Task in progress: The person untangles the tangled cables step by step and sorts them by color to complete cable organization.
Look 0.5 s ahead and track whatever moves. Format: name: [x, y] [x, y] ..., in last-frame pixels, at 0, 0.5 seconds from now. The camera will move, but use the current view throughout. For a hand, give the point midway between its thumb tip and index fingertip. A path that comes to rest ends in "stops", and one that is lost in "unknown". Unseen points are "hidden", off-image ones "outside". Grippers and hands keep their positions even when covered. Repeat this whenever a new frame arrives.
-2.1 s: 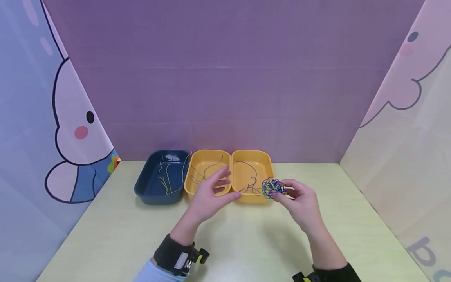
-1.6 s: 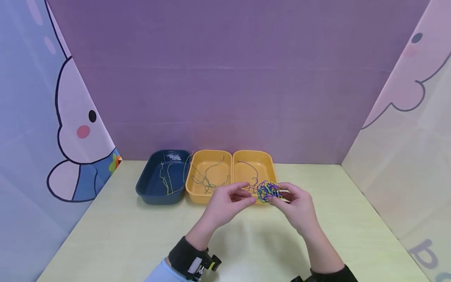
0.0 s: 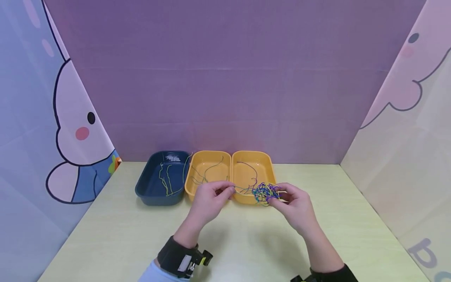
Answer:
left hand: [233, 185] [225, 178]

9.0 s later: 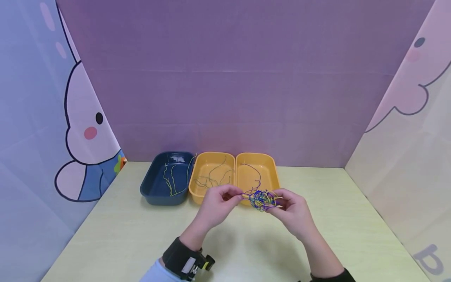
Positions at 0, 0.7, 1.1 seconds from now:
left hand: [240, 192] [231, 186] [225, 183]

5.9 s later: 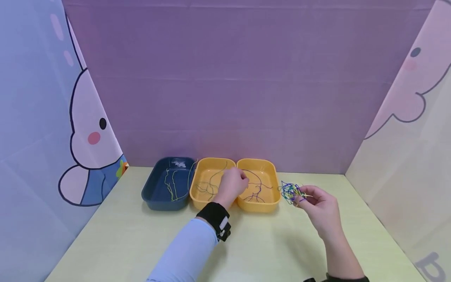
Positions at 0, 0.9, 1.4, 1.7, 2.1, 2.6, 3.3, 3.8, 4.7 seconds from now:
tangled bundle of colored cables: hidden [292, 193] [291, 194] [291, 194] [291, 194] [288, 194] [278, 199] [269, 203] [262, 207]

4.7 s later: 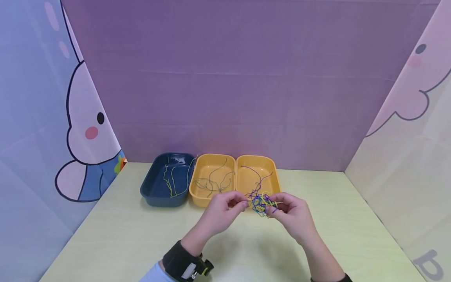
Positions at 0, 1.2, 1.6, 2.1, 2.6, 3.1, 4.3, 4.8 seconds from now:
tangled bundle of colored cables: [263, 204] [272, 197] [275, 195] [281, 193] [295, 186] [293, 186] [290, 187] [288, 187]
thin green cable: hidden [245, 193] [244, 190] [242, 188] [215, 163] [215, 163] [217, 160] [218, 167]
left hand: [245, 199] [231, 189] [228, 187] [225, 185] [197, 169] [198, 169] [202, 162] [207, 166]
right hand: [262, 202] [273, 195] [275, 194] [280, 192] [295, 186] [293, 187] [290, 188] [289, 189]

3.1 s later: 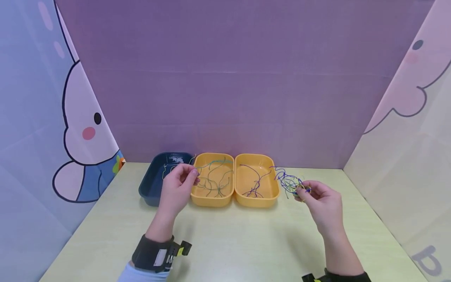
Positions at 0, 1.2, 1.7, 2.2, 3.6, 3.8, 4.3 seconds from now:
tangled bundle of colored cables: [292, 184] [289, 185] [286, 185] [286, 186] [286, 186] stops
thin green cable: [214, 162] [215, 159] [217, 167] [219, 171] [221, 183] [221, 183] hidden
left hand: [196, 169] [201, 162] [205, 165] [207, 172] [216, 154] [215, 160] [220, 170]

